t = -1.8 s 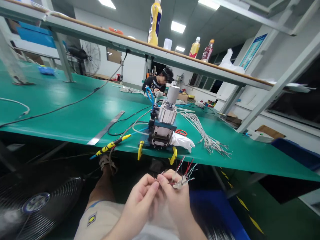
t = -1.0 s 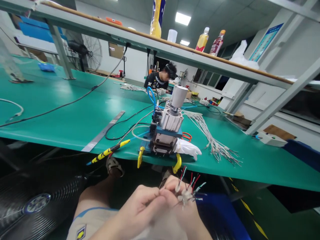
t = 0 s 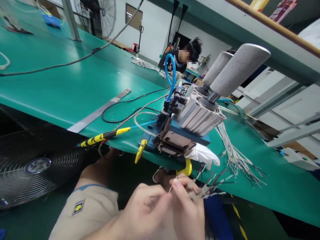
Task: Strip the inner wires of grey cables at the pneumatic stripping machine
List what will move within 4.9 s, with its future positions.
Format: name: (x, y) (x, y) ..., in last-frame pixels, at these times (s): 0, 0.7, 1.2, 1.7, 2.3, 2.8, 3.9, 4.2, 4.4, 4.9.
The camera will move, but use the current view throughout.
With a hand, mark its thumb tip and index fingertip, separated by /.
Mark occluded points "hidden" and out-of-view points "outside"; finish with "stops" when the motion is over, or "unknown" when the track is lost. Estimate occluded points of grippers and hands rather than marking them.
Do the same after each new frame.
bunch of grey cables: (200, 193) (202, 195) (201, 194) (202, 194) (204, 191) (200, 188) (202, 206) (203, 210) stops
grey cable with coloured wires: (169, 193) (165, 194) (164, 190) (166, 191) (166, 195) (167, 188) (157, 173) (157, 173) (157, 173) (157, 176)
left hand: (171, 195)/(165, 217) (168, 192)/(164, 214) (166, 191)/(165, 212) (168, 193)/(166, 215) (168, 195)/(165, 218) (173, 188)/(167, 213) (168, 147)/(169, 163) stops
right hand: (175, 181)/(175, 191) (171, 181)/(168, 185) (171, 181)/(164, 183) (171, 183)/(169, 181) (173, 183)/(168, 186) (173, 175)/(172, 178) (178, 186)/(172, 184) (178, 188)/(172, 186) (178, 188)/(172, 186) (176, 189)/(171, 188)

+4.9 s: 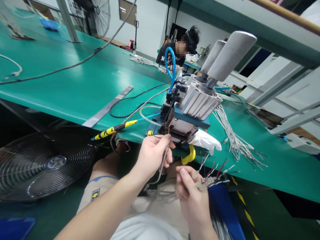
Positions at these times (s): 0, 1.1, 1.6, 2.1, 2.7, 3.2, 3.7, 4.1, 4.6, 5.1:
bunch of grey cables: (205, 185) (206, 187) (206, 181) (203, 182) (203, 181) (204, 180) (204, 176) (203, 167) (207, 174) (204, 176)
grey cable with coloured wires: (164, 159) (163, 160) (171, 177) (170, 174) (169, 175) (168, 181) (167, 183) (170, 178) (166, 158) (167, 157)
left hand: (171, 134)/(174, 148) (171, 135)/(173, 150) (179, 176)/(174, 192) (174, 175)/(182, 175) (169, 174)/(171, 186) (168, 181)/(165, 197) (169, 181)/(171, 194) (172, 177)/(170, 193) (172, 135)/(174, 147) (173, 133)/(174, 145)
right hand: (182, 169)/(177, 169) (182, 171)/(176, 171) (178, 169)/(174, 170) (174, 168)/(171, 171) (173, 169)/(170, 176) (172, 171)/(172, 183) (174, 168)/(172, 175) (175, 164)/(174, 171) (184, 161)/(175, 163) (181, 164)/(174, 165)

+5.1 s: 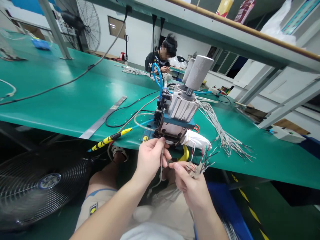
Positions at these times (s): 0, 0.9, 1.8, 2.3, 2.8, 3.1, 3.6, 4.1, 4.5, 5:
bunch of grey cables: (197, 172) (199, 174) (200, 178) (200, 177) (202, 175) (194, 181) (194, 183) (197, 178) (192, 175) (190, 177)
grey cable with coloured wires: (162, 159) (162, 167) (166, 186) (161, 190) (166, 186) (138, 168) (140, 175) (142, 179) stops
left hand: (166, 137)/(168, 148) (166, 145)/(169, 156) (170, 172)/(174, 191) (171, 171)/(171, 187) (175, 186)/(171, 191) (154, 160)/(161, 167) (161, 169)/(161, 173) (164, 180)/(162, 177) (164, 181)/(162, 181) (165, 181)/(162, 184)
right hand: (175, 163)/(169, 166) (177, 164)/(173, 169) (173, 169)/(171, 179) (171, 169)/(169, 171) (173, 169)/(173, 177) (171, 172)/(170, 163) (171, 176)/(164, 170) (168, 169)/(168, 172) (163, 172)/(165, 180) (163, 172)/(166, 179)

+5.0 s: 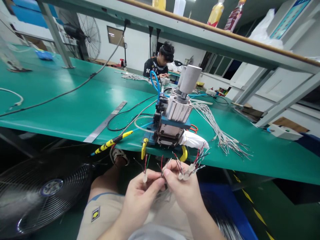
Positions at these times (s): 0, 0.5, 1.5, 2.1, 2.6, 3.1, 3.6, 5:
bunch of grey cables: (187, 173) (195, 169) (190, 172) (190, 173) (193, 172) (192, 170) (189, 169) (189, 168)
grey cable with coloured wires: (145, 179) (143, 180) (148, 178) (146, 178) (155, 181) (152, 178) (151, 184) (151, 181)
left hand: (164, 179)/(162, 182) (161, 179)/(159, 180) (164, 176)/(163, 184) (164, 174)/(162, 186) (165, 175)/(157, 194) (167, 176)/(164, 191) (164, 176)/(162, 192) (165, 173)/(167, 196)
right hand: (162, 170)/(165, 176) (174, 160)/(170, 161) (162, 167)/(162, 176) (163, 169)/(161, 172) (169, 164)/(167, 169) (170, 161)/(168, 170) (169, 161)/(167, 169) (167, 160)/(166, 169)

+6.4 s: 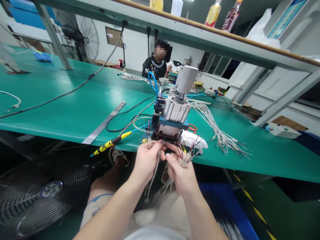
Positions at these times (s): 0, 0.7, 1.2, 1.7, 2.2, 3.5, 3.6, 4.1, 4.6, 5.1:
bunch of grey cables: (185, 161) (183, 161) (183, 159) (183, 159) (183, 159) (193, 175) (194, 175) (195, 176) (196, 180) (191, 184)
grey cable with coloured wires: (149, 141) (150, 141) (150, 141) (150, 141) (150, 141) (151, 174) (151, 175) (152, 179) (144, 175) (138, 172)
grey cable with coloured wires: (158, 160) (158, 159) (158, 159) (158, 159) (158, 158) (167, 175) (167, 175) (167, 177) (164, 174) (158, 174)
left hand: (164, 140)/(164, 149) (165, 139)/(164, 148) (165, 139)/(164, 146) (165, 139)/(163, 148) (165, 139)/(164, 148) (168, 171)/(167, 190) (168, 172)/(168, 190) (168, 174)/(168, 193) (162, 172)/(162, 186) (157, 168)/(155, 178)
right hand: (166, 152)/(164, 143) (165, 152)/(162, 143) (165, 151)/(162, 143) (165, 151)/(162, 142) (165, 151)/(162, 143) (170, 168)/(167, 172) (170, 169)/(167, 172) (170, 169)/(170, 173) (170, 171)/(167, 172) (163, 177)/(163, 184)

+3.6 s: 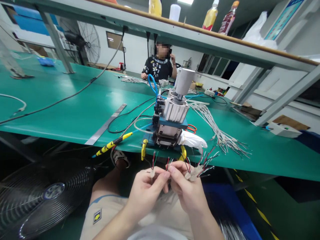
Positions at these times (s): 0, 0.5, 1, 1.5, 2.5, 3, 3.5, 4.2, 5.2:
bunch of grey cables: (194, 173) (194, 174) (195, 178) (191, 182) (195, 185) (199, 191) (203, 195) (206, 205) (204, 202)
grey cable with coloured wires: (152, 174) (154, 178) (146, 174) (140, 171) (147, 175) (144, 179) (145, 180) (145, 190) (145, 187)
grey cable with coloured wires: (167, 174) (168, 175) (165, 173) (159, 173) (164, 185) (163, 188) (163, 194) (165, 204) (164, 200)
left hand: (168, 171)/(168, 189) (169, 173)/(169, 191) (163, 171)/(163, 185) (158, 167)/(156, 177) (165, 178)/(159, 193) (163, 182)/(160, 197) (166, 188)/(160, 200) (167, 200)/(158, 211) (167, 197)/(156, 209)
right hand: (170, 167)/(168, 171) (170, 167)/(170, 172) (170, 169)/(167, 171) (164, 176)/(163, 183) (169, 182)/(172, 185) (169, 184)/(169, 185) (168, 196)/(171, 198) (167, 201)/(177, 209) (169, 197)/(175, 203)

